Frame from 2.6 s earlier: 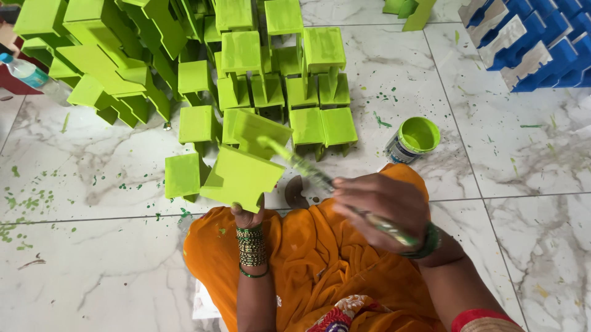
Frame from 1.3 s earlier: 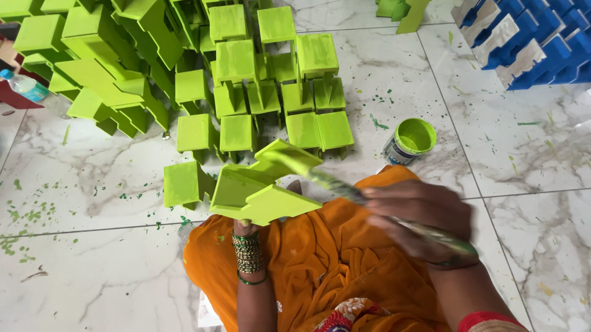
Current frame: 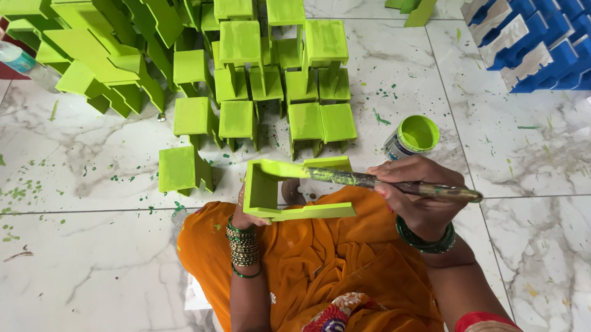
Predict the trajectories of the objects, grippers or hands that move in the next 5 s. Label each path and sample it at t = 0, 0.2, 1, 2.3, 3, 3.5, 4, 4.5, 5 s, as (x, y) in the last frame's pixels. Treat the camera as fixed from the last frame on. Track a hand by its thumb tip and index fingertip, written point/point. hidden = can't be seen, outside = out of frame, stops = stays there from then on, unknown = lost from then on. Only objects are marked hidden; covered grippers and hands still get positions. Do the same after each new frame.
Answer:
paintbrush: (369, 182) (415, 199) (459, 207) (457, 153) (460, 141) (463, 148) (475, 151) (495, 137) (474, 136)
green wooden stand: (291, 189) (292, 189) (283, 181) (197, 158) (198, 157) (262, 159) (295, 157) (295, 146) (298, 124)
left hand: (270, 223)/(257, 169) (272, 221)/(257, 171) (264, 215)/(264, 184) (196, 195)/(210, 158) (198, 197)/(217, 162) (254, 190)/(223, 171) (300, 176)/(267, 141) (306, 157)/(269, 137) (311, 134)/(275, 118)
right hand: (384, 184)/(388, 175) (416, 193)/(425, 186) (465, 228)/(484, 218) (468, 150)/(473, 153) (474, 156)/(476, 153) (480, 161)/(481, 158) (493, 163)/(493, 162) (515, 156)/(515, 155) (492, 151)/(491, 150)

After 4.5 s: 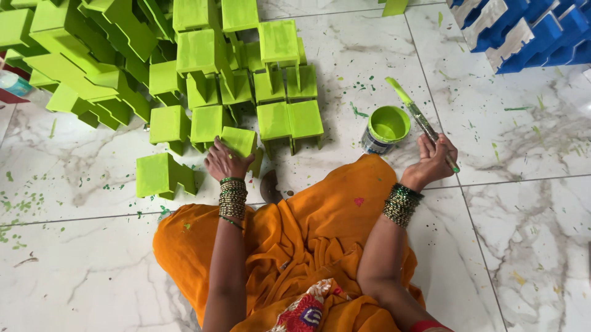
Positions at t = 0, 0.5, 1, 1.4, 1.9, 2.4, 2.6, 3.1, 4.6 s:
paintbrush: (422, 123) (408, 123) (408, 122) (410, 124) (405, 126) (403, 124) (402, 123) (398, 121) (386, 116)
green wooden stand: (240, 146) (243, 124) (247, 121) (247, 121) (245, 125) (244, 121) (243, 116) (244, 113) (247, 117)
green wooden stand: (169, 126) (169, 126) (169, 126) (169, 126) (169, 126) (169, 126) (169, 126) (169, 126) (147, 111)
left hand: (253, 156)/(214, 139) (258, 133)/(220, 121) (264, 129)/(224, 118) (241, 126)/(210, 132) (241, 142)/(246, 137) (244, 131)/(247, 132) (244, 126)/(246, 127) (244, 123)/(246, 123) (128, 113)/(134, 103)
right hand: (442, 140)/(442, 139) (426, 137)/(425, 136) (426, 135)/(424, 135) (429, 136)/(427, 136) (424, 137)/(422, 137) (421, 136)/(420, 134) (421, 134)/(419, 133) (416, 133)/(414, 131) (406, 127)/(405, 126)

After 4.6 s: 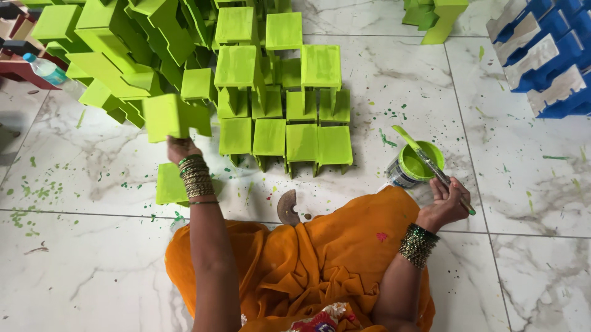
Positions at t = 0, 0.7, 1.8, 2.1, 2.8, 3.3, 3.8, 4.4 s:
paintbrush: (433, 168) (445, 179) (448, 182) (456, 184) stops
green wooden stand: (174, 118) (122, 240) (234, 187) (255, 162) (280, 118) (283, 113) (279, 113) (275, 112)
left hand: (157, 130)/(165, 120) (157, 239)/(145, 236) (223, 227)/(224, 216) (248, 193)/(250, 190) (278, 138)/(276, 138) (276, 127)/(275, 130) (262, 125)/(264, 128) (262, 126)/(264, 128)
right hand: (456, 184)/(454, 182) (467, 198)/(467, 197) (471, 200)/(470, 197) (478, 201)/(476, 199) stops

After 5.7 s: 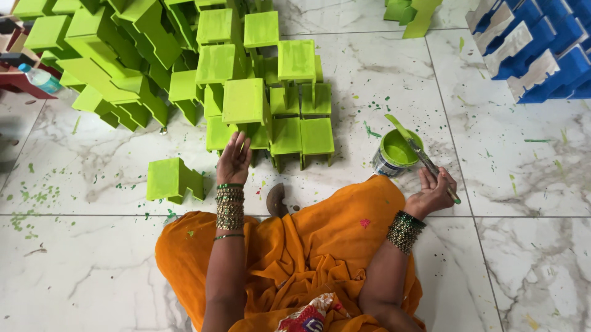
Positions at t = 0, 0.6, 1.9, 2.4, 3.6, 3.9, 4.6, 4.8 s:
green wooden stand: (172, 180) (172, 180) (232, 184) (280, 166) (294, 111) stops
left hand: (230, 143)/(235, 134) (147, 197)/(134, 203) (218, 200)/(222, 199) (264, 186)/(264, 185) (294, 127)/(288, 120) (295, 125)/(288, 119) (288, 146)/(288, 135) (276, 162)/(277, 149)

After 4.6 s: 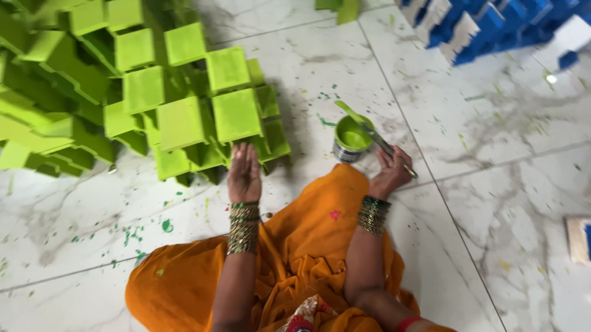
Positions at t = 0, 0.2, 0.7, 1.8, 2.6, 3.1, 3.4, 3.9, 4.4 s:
left hand: (238, 156)/(237, 145) (230, 176)/(230, 162) (188, 196)/(188, 183) (176, 218)/(175, 207) (242, 221)/(240, 212) (282, 260)/(275, 259) (292, 281)/(286, 273) (239, 293)/(237, 278) outside
right hand: (399, 154)/(397, 150) (394, 152)/(397, 149) (389, 156)/(390, 150) (351, 164)/(352, 162) (305, 175)/(311, 164) (307, 196)/(309, 184) (311, 210)/(314, 197) (309, 236)/(308, 220) (360, 245)/(359, 232)

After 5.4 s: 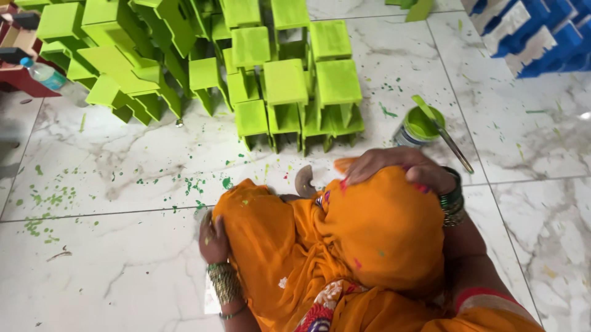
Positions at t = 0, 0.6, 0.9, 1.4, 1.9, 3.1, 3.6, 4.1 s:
green wooden stand: (286, 84) (286, 84) (286, 84) (280, 87) (286, 86) (173, 104) (176, 105) (179, 98)
left hand: (219, 218)/(211, 212) (177, 217)/(168, 216) (246, 127)/(249, 120) (268, 79)/(269, 75) (271, 77)/(273, 81) (166, 102)/(165, 98) (168, 97)/(170, 96) (169, 89)/(172, 89)
right hand: (412, 176)/(360, 183) (280, 105)/(266, 106) (297, 100)/(290, 104) (324, 77)/(315, 71) (332, 77)/(319, 75) (338, 82)/(326, 80) (341, 89)/(327, 87) (336, 90)/(324, 88)

